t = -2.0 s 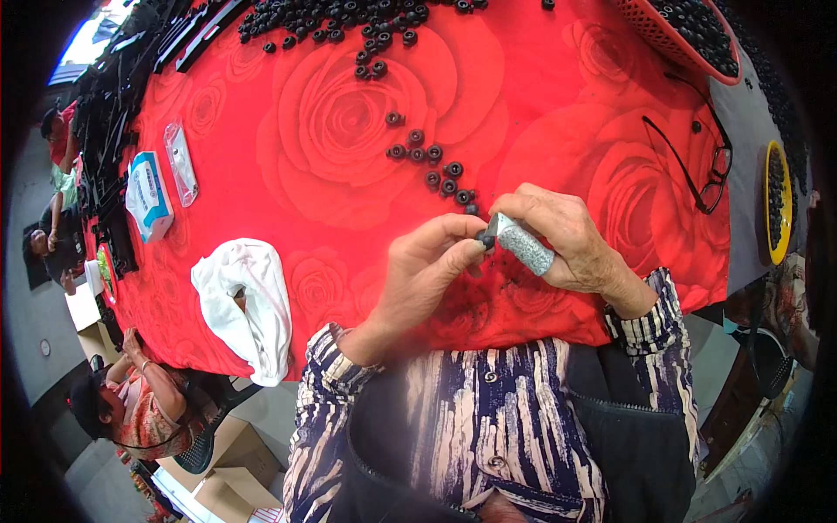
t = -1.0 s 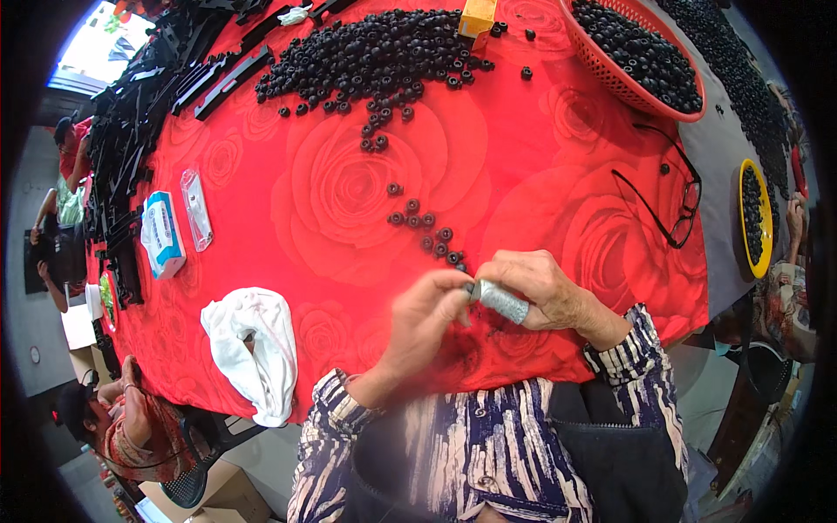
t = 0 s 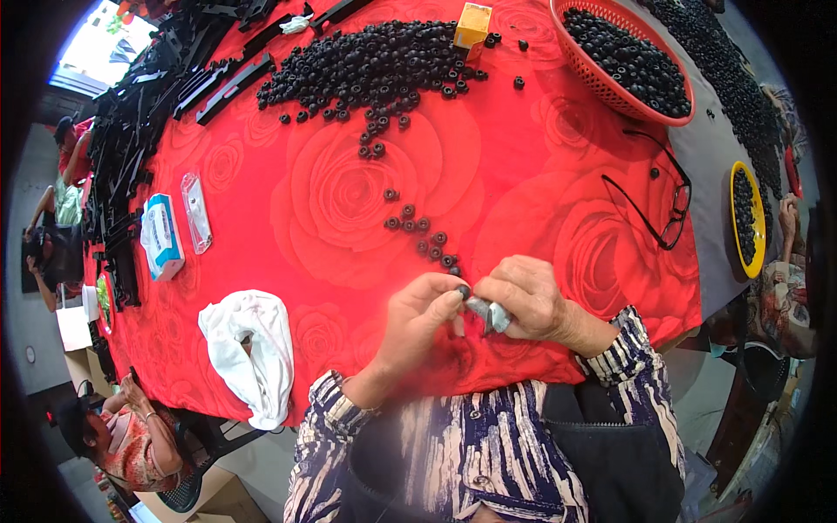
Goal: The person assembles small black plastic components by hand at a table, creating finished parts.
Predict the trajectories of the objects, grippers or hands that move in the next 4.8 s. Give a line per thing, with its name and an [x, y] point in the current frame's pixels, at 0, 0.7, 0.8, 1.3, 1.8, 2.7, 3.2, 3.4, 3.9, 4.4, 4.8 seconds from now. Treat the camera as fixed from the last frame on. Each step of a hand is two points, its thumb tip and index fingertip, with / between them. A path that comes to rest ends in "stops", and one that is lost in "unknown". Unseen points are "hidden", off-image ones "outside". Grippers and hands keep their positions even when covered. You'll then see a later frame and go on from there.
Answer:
small knife with silver-white handle: [497, 315] [521, 251] [521, 251] [521, 251] [521, 251] [521, 251] [510, 259] [509, 247] [490, 301] [499, 312] [499, 322]
small yellow-orange carton: [472, 27] [472, 27] [472, 27] [481, 21] [619, 165] [621, 148] [627, 153] stops
small round black plastic part: [463, 292] [437, 271] [437, 268] [433, 266] [422, 267] [431, 259] [444, 275] [449, 279] [459, 282] [469, 286] [467, 288]
left hand: [452, 294]/[462, 287] [435, 274]/[435, 264] [433, 272]/[434, 262] [427, 271]/[429, 263] [416, 271]/[417, 264] [425, 268]/[427, 258] [432, 275]/[441, 266] [438, 279]/[450, 270] [445, 279]/[462, 271] [460, 280]/[482, 280] [454, 285]/[475, 282]
right hand: [478, 308]/[480, 283] [502, 197]/[499, 164] [509, 116]/[498, 85] [478, 29]/[478, 27] [634, 156]/[631, 142] [630, 171]/[628, 143] [504, 261]/[510, 249] [508, 256]/[508, 244] [469, 297]/[456, 266] [481, 289]/[476, 274] [475, 296]/[477, 282]

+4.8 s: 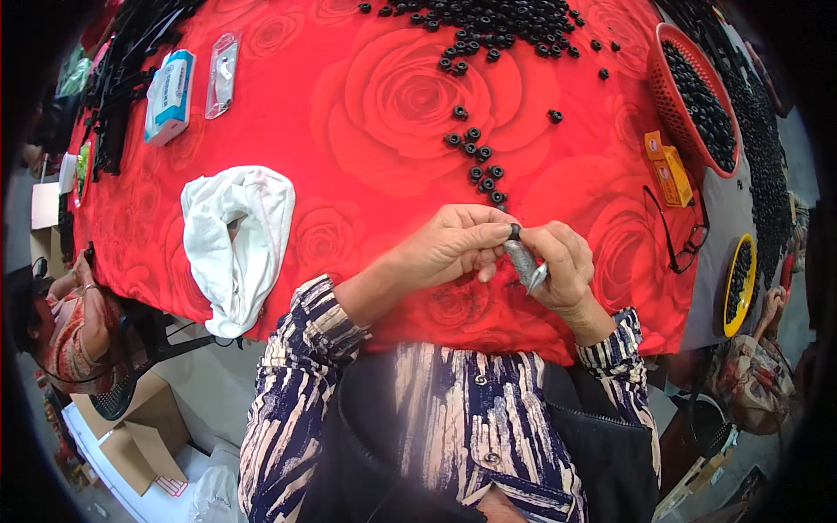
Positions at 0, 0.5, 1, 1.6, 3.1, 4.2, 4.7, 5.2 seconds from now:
small knife with silver-white handle: [539, 275] [543, 257] [551, 208] [554, 226] [537, 275] [543, 276] [540, 276] [526, 229]
small round black plastic part: [514, 231] [501, 216] [370, 161] stops
small round black plastic part: [501, 208] [501, 208] [501, 208] [500, 216] [512, 244] [511, 270] [513, 243] [510, 239]
left hand: [495, 226]/[515, 231] [489, 212]/[496, 210] [384, 157]/[366, 154] [492, 218]/[488, 213] [496, 243]/[507, 240] [496, 262]/[505, 269] [499, 243]/[508, 242] [492, 239]/[506, 233]
right hand: [511, 244]/[526, 229] [515, 232]/[530, 225] [534, 196]/[544, 188] [521, 217]/[532, 202] [505, 267]/[518, 239] [505, 282]/[509, 260] [510, 265]/[522, 242] [520, 248]/[519, 221]

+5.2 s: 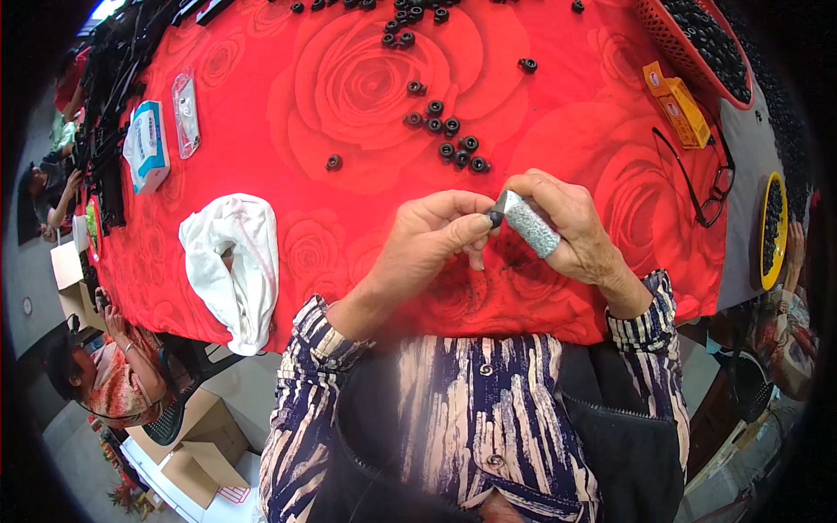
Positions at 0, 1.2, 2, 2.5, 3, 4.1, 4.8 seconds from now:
small knife with silver-white handle: [511, 204] [512, 217] [518, 234] [541, 248] [513, 213] stops
small round black plastic part: [493, 218] [499, 235] [500, 228] [501, 232] [498, 228] stops
left hand: [478, 220]/[495, 209] [482, 226]/[504, 224] [479, 219]/[502, 218] [486, 226]/[507, 224] [486, 228]/[503, 221] stops
right hand: [514, 223]/[508, 193] [514, 239]/[508, 215] [500, 247]/[499, 207] [510, 253]/[513, 218] [513, 240]/[509, 205] stops

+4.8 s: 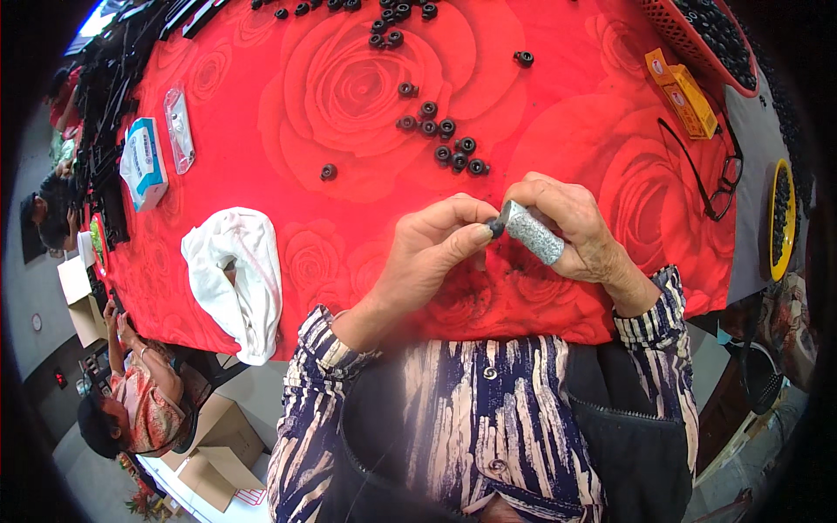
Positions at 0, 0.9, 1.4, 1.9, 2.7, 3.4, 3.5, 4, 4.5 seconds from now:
small knife with silver-white handle: [511, 212] [508, 227] [509, 212] [509, 215] [508, 220] [530, 211] [524, 226] [518, 261] [520, 261]

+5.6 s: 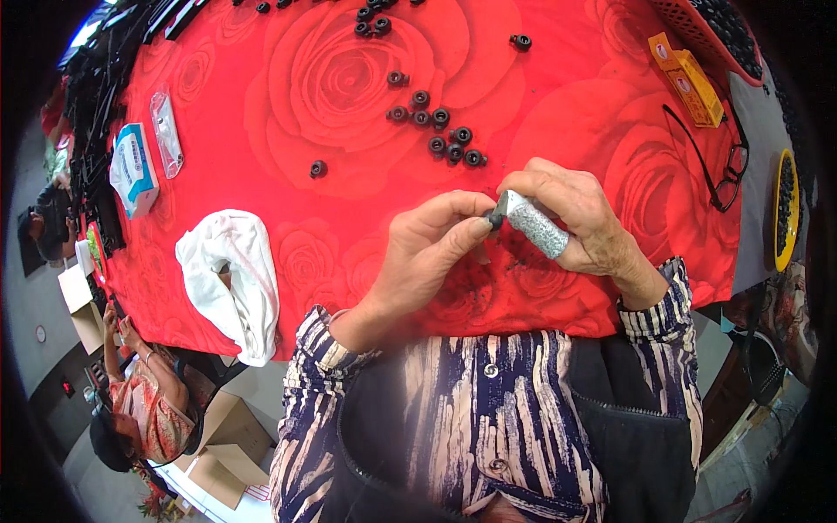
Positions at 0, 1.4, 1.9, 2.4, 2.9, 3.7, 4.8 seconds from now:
small knife with silver-white handle: [510, 203] [514, 219] [512, 216] [513, 209] [509, 201] [508, 198] [525, 268]
small round black plastic part: [493, 220] [500, 238] [498, 234] [497, 224] [490, 216] [487, 213] [496, 220]
left hand: [481, 224]/[496, 208] [482, 232]/[505, 229] [479, 227]/[502, 224] [479, 218]/[500, 212] [475, 217]/[492, 204] [472, 217]/[487, 201] [477, 216]/[500, 206]
right hand: [515, 226]/[506, 193] [526, 244]/[508, 210] [521, 243]/[507, 209] [521, 233]/[508, 201] [512, 222]/[508, 194] [509, 221]/[507, 189] [506, 246]/[506, 213]

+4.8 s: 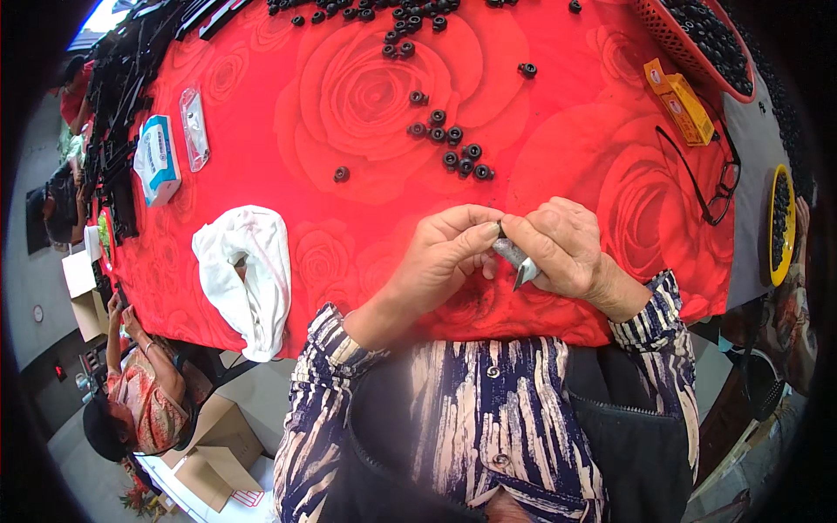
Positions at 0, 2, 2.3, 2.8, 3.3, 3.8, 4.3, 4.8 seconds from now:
small knife with silver-white handle: [526, 272] [537, 218] [533, 247] [535, 255] [532, 213] [529, 215] [530, 231] [537, 233]
small round black plastic part: [501, 228] [488, 209] [508, 228] [494, 220] [413, 194] [340, 175] stops
small round black plastic part: [450, 160] [450, 160] [450, 160] [450, 160] [450, 160] [471, 189] [493, 222] [501, 236]
left hand: [484, 224]/[504, 217] [469, 211]/[488, 201] [494, 222]/[514, 216] [477, 216]/[495, 209] [350, 157]/[337, 149] [457, 183]/[457, 163] [474, 216]/[485, 191] [482, 230]/[503, 220]
right hand: [509, 253]/[509, 220] [512, 256]/[508, 214] [514, 246]/[512, 213] [503, 235]/[516, 218] [516, 207]/[523, 193] [512, 208]/[521, 195] [505, 237]/[498, 207] [507, 252]/[502, 223]

